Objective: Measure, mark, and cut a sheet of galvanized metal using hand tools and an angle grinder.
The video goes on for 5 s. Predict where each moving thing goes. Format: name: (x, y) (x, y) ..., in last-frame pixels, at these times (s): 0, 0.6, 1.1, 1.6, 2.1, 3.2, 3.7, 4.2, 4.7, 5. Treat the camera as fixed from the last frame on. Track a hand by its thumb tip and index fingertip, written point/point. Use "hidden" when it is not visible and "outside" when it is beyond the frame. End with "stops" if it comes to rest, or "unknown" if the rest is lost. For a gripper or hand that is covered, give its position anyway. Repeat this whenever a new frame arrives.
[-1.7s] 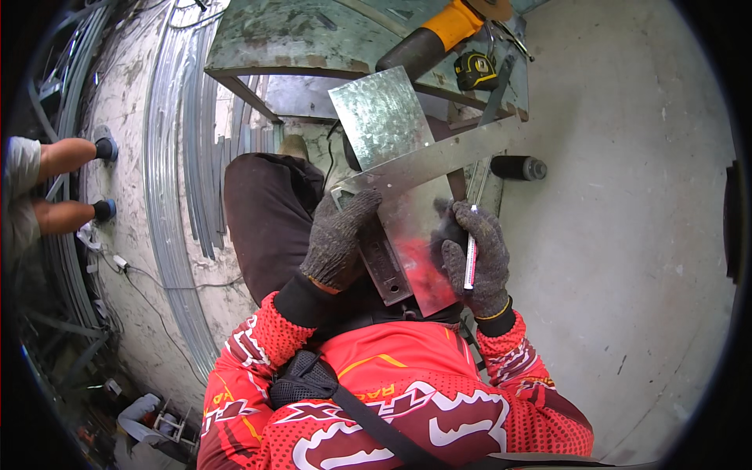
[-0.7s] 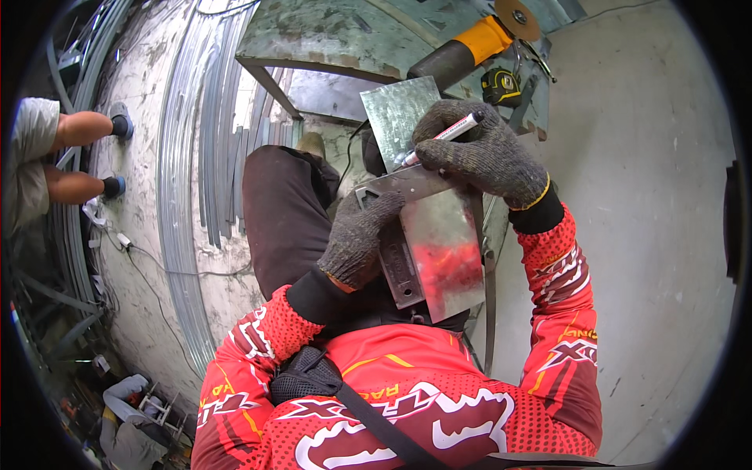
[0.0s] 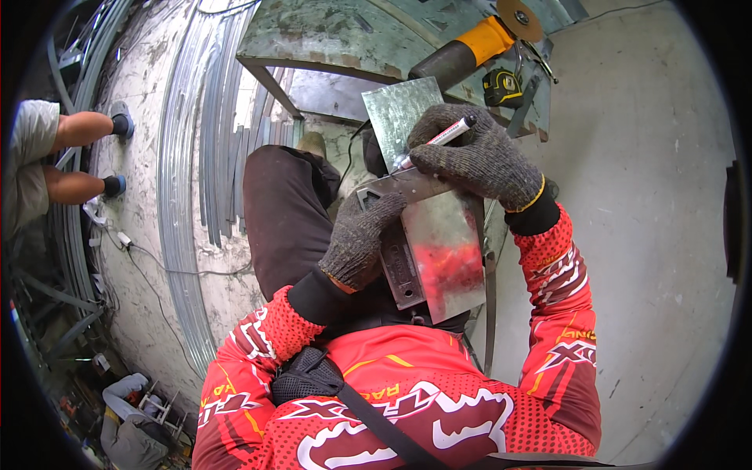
galvanized metal sheet: (431, 200) (431, 199) (433, 198) (432, 200) (428, 197) (424, 186) (430, 180) (425, 170) (432, 179) (436, 177)
steel try square: (398, 193) (399, 190) (403, 190) (401, 190) (396, 183) outside (392, 2) stops
white marker pen: (437, 143) (452, 134) (493, 123) (557, 120) (468, 254) (462, 258) (467, 260) (463, 251) stops
left hand: (401, 197)/(407, 179) (399, 196)/(407, 182) (398, 194)/(405, 181) (396, 193)/(407, 182) (376, 183)/(382, 175) outside outside (344, 34)/(346, 28) (351, 27)/(344, 17) (338, 25)/(336, 13)
right hand: (418, 158)/(417, 149) (435, 147)/(435, 143) (477, 127)/(473, 115) (543, 125)/(536, 111) (456, 257)/(462, 241) (446, 258)/(461, 244) (452, 261)/(461, 247) (451, 253)/(460, 239) (450, 251)/(457, 239) (455, 256)/(458, 240)

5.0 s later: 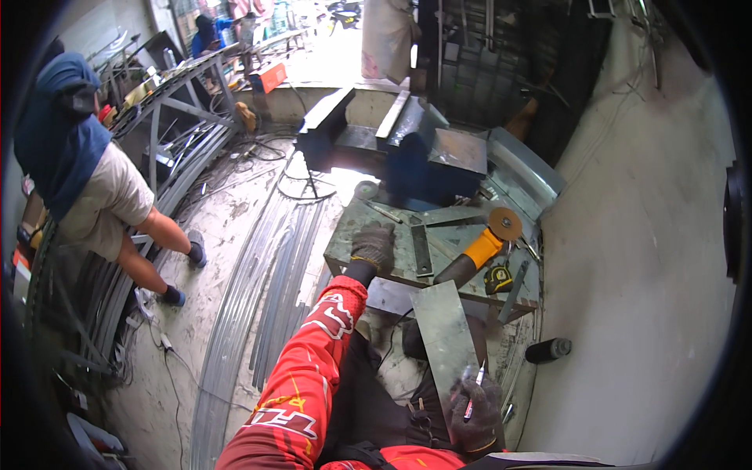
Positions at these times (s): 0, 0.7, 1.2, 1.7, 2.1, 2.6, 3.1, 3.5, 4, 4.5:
galvanized metal sheet: (450, 344) (442, 349) (354, 253) (357, 162) (363, 153) (363, 138) stops
white marker pen: (475, 392) (473, 390) (491, 374) (449, 299) (465, 248) (467, 253) (418, 308) (380, 300) (389, 298) (384, 290)
small black marker cap: (405, 246) (405, 246) (405, 246) (405, 246) (405, 246) hidden hidden hidden (388, 261) (386, 263)
left hand: (388, 241)/(387, 231) (428, 380)/(429, 383) (338, 293)/(346, 293) (317, 149)/(315, 145) (362, 122)/(352, 124) (371, 209)/(372, 200) (385, 263)/(388, 256) (387, 253)/(388, 256) (387, 256)/(387, 262) (384, 266)/(387, 275)
right hand: (466, 399)/(467, 384) (463, 397)/(468, 380) (472, 390)/(484, 366) (435, 324)/(440, 291) (453, 274)/(457, 237) (467, 270)/(465, 257) (417, 316)/(420, 304) (377, 303)/(382, 297) (390, 301)/(394, 295) (381, 297)/(378, 295)

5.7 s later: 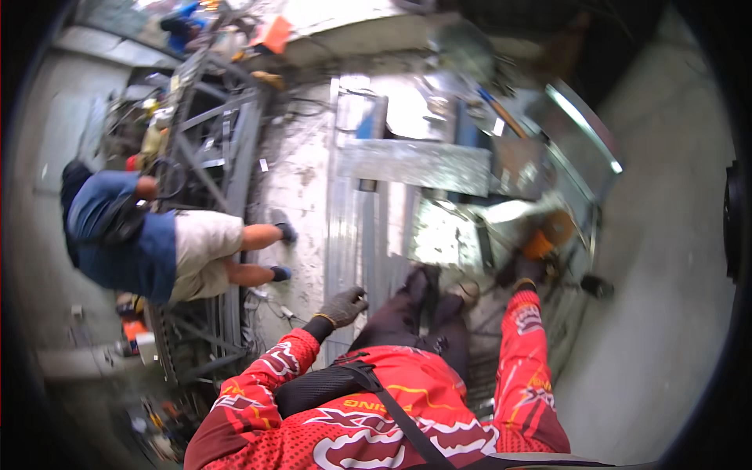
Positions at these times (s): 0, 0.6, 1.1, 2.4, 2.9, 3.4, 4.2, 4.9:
orange and black angle grinder: (538, 244) (535, 270) (567, 306) (506, 316) (491, 319) (471, 284) (483, 317) (478, 324)
left hand: (366, 304)/(360, 293) (388, 278)/(391, 266) (359, 246)/(368, 237) (442, 361)/(478, 338) (451, 362)/(489, 338) (442, 342)/(481, 319) (459, 353)/(486, 336) (451, 355)/(452, 347)
right hand: (513, 249)/(530, 250) (531, 264)/(542, 260) (556, 303)/(572, 302) (493, 331)/(499, 301) (500, 312)/(500, 266) (494, 263)/(488, 228) (509, 321)/(500, 287) (507, 335)/(493, 306)

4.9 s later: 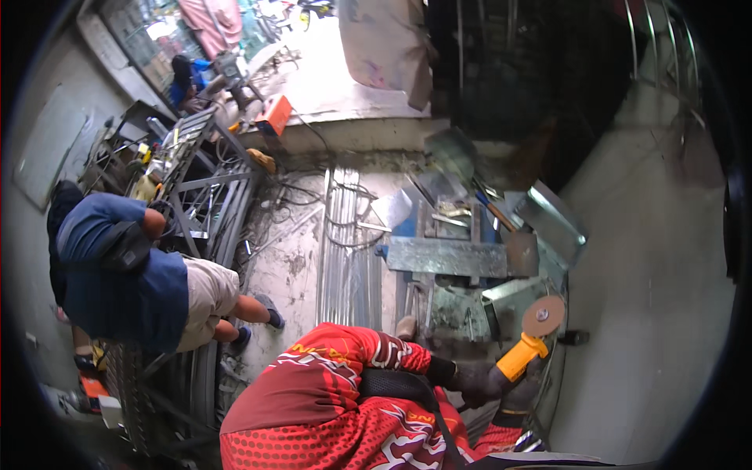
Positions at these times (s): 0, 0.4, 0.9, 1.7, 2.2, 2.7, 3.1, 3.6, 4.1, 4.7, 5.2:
galvanized metal sheet: (448, 257) (448, 257) (448, 257) (448, 257) (437, 260) stops
orange and black angle grinder: (519, 357) (515, 360) (515, 364) (509, 333) (504, 337) (534, 320) (553, 318) (526, 333) (496, 330) (489, 329) (485, 328)
left hand: (496, 392)/(492, 388) (494, 401)/(497, 390) (492, 405)/(494, 392) (458, 342)/(473, 315) (439, 282)/(453, 246) (438, 281)/(449, 243) stops
right hand: (540, 359)/(522, 345) (534, 361)/(517, 350) (538, 366)/(523, 358) (504, 327)/(521, 320) (491, 334)/(515, 316) (521, 319)/(545, 296) (538, 320)/(567, 286) (514, 332)/(541, 304) (482, 333)/(506, 306) (473, 333)/(497, 306) (467, 331)/(493, 308)

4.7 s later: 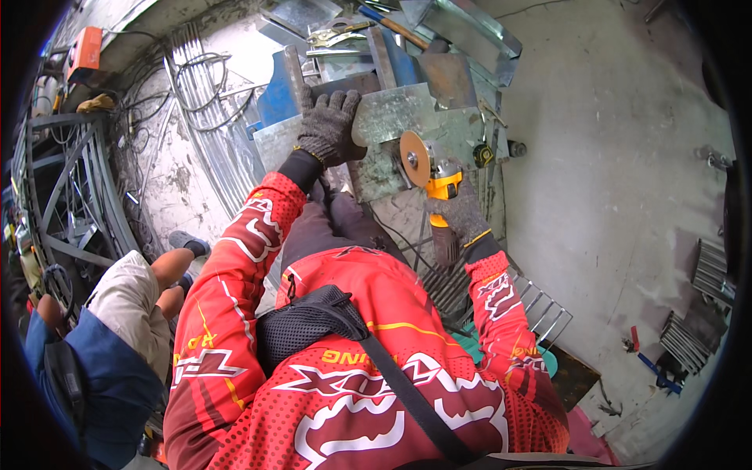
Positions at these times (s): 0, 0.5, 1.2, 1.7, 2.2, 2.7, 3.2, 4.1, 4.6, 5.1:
orange and black angle grinder: (443, 193) (437, 191) (432, 192) (430, 192) (430, 191) stops
right hand: (425, 203)/(444, 160) (417, 202)/(439, 163) (415, 202)/(434, 159) (413, 204)/(432, 161) (413, 203)/(433, 161) (412, 202)/(434, 161) stops

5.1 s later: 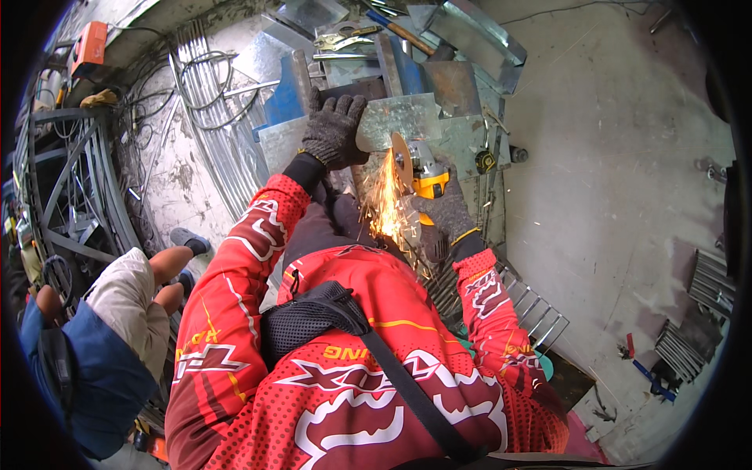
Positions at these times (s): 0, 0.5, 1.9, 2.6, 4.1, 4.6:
right hand: (411, 200)/(434, 161) (411, 199)/(434, 158) (409, 192)/(433, 151) stops

